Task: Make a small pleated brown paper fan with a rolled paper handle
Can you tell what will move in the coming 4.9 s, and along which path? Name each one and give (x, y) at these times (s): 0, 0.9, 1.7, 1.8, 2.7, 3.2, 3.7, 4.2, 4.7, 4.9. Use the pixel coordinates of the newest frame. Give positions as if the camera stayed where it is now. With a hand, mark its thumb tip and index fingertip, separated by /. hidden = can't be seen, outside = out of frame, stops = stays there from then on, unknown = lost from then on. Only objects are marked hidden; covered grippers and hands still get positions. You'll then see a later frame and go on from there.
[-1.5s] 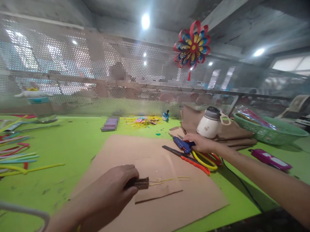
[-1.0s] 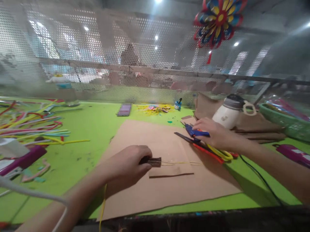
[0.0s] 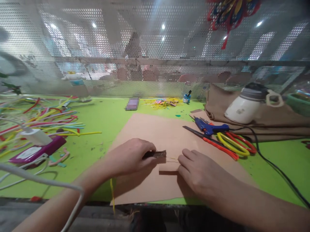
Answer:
pleated brown paper with yellow string: (156, 154) (161, 164) hidden hidden hidden hidden hidden hidden hidden hidden
left hand: (158, 158)/(155, 160) (159, 164)/(155, 170) (160, 164)/(158, 172) (160, 164)/(158, 171) (163, 167)/(169, 168) (164, 166)/(170, 168) (162, 165)/(170, 168) (164, 167)/(170, 164) (165, 160)/(167, 164) (164, 158)/(166, 162)
right hand: (182, 172)/(183, 176) (187, 172)/(186, 182) (184, 160)/(188, 168) (184, 159)/(188, 167) (186, 161)/(186, 166) (179, 167)/(182, 170) (181, 167)/(180, 166) (183, 165)/(180, 166) (182, 162)/(181, 165) (181, 160)/(179, 165)

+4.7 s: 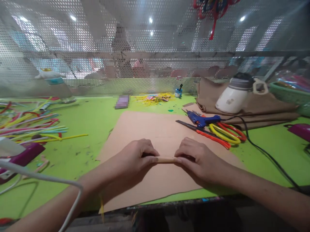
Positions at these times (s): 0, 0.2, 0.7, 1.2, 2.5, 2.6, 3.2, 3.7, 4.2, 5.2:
small brown paper sheet for the rolled handle: (166, 159) (166, 158) (166, 157) (167, 156) (168, 156) (168, 156) (169, 157) (169, 155) (170, 155) (177, 151)
right hand: (175, 158)/(175, 161) (175, 156)/(173, 161) (175, 153)/(181, 165) (175, 153)/(176, 161) (180, 157)/(178, 162) (180, 156)/(178, 163) (181, 158)/(178, 161) (181, 157)/(179, 160) (186, 155)/(185, 161) (200, 143)/(196, 144)

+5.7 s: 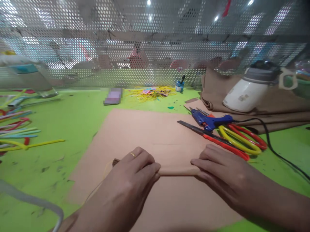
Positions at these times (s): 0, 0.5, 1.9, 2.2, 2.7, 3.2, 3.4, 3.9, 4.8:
small brown paper sheet for the rolled handle: (176, 171) (186, 172) (172, 167) (173, 167) (174, 166) (174, 162) (174, 161) (176, 160) (173, 156)
left hand: (156, 174)/(157, 182) (158, 171)/(158, 179) (155, 170)/(157, 173) (154, 168)/(157, 174) (154, 167)/(156, 175) (154, 163)/(155, 172) (156, 162)/(156, 170) (156, 166)/(157, 171) (157, 157)/(158, 162)
right hand: (200, 173)/(197, 176) (230, 172)/(220, 168) (190, 167)/(192, 177) (193, 171)/(186, 169) (195, 166)/(195, 175) (196, 160)/(189, 160) (196, 159)/(192, 166) (195, 161)/(190, 164) (193, 151)/(191, 156)

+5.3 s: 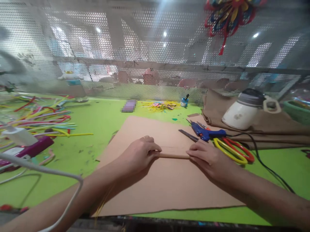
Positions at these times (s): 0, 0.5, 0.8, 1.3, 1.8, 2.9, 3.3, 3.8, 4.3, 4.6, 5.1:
pleated brown paper with yellow string: hidden hidden hidden hidden (132, 144) (140, 116) (143, 119) (149, 116) stops
small brown paper sheet for the rolled handle: (173, 155) (174, 154) (175, 153) (172, 153) (172, 152) (163, 140) (160, 141) (164, 145) (165, 146) (167, 152) (165, 150)
left hand: (159, 152)/(161, 154) (159, 152)/(161, 155) (158, 154)/(158, 160) (156, 155)/(157, 159) (157, 152)/(158, 156) (172, 134)/(170, 138) (166, 140)/(163, 139) (170, 142)/(169, 140) (170, 142)/(168, 141) (167, 142)/(167, 140) (166, 140)/(165, 138)
right hand: (191, 156)/(189, 160) (194, 155)/(189, 157) (192, 152)/(189, 157) (190, 157)/(183, 157) (187, 154)/(187, 158) (180, 158)/(167, 145) (175, 162)/(165, 146) (168, 167)/(167, 150) (170, 168)/(165, 149) (178, 159)/(171, 150) (164, 162)/(172, 174)

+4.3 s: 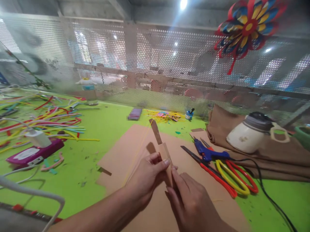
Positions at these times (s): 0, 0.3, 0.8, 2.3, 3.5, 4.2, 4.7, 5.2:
small brown paper sheet for the rolled handle: (168, 165) (169, 171) (168, 170) (166, 174) (169, 167) (163, 172) (162, 172) (162, 170)
left hand: (173, 162)/(172, 160) (170, 161)/(170, 159) (169, 159)/(168, 158) (167, 156)/(164, 160) (170, 153)/(168, 156) (165, 155)/(162, 160) (163, 155)/(161, 160) (163, 153)/(161, 158)
right hand: (170, 189)/(168, 168) (180, 181)/(173, 170) (166, 183)/(172, 197) (166, 183)/(166, 190) (167, 175)/(168, 181) (173, 185)/(169, 190) (177, 181)/(173, 187) (188, 175)/(184, 179)

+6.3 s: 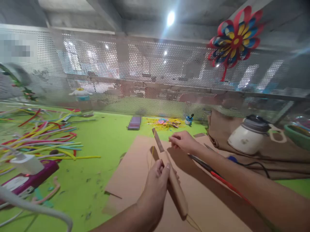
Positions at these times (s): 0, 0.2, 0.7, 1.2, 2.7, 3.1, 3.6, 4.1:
blue hot glue gun: (232, 159) (232, 159) (232, 159) (232, 159) (232, 159) (217, 156) (224, 161) (208, 156)
pleated brown paper with yellow string: (158, 142) (158, 142) (162, 139) (163, 141) (164, 140) (166, 143) (171, 143) (174, 144)
small brown paper sheet for the rolled handle: (174, 183) (172, 183) (174, 180) (173, 181) (174, 182) (175, 184) (178, 188) (180, 191)
left hand: (174, 164)/(171, 168) (173, 163)/(170, 167) (173, 160)/(172, 166) (173, 162)/(173, 168) (177, 164)/(174, 167) (175, 165)/(173, 169) (180, 169)/(178, 172) (185, 170)/(186, 172)
right hand: (167, 140)/(171, 146) (173, 154)/(174, 163) (212, 150)/(213, 156) (215, 132)/(215, 131) (237, 171)/(231, 174) (227, 161)/(216, 155) (224, 168)/(217, 162) (211, 169)/(210, 175)

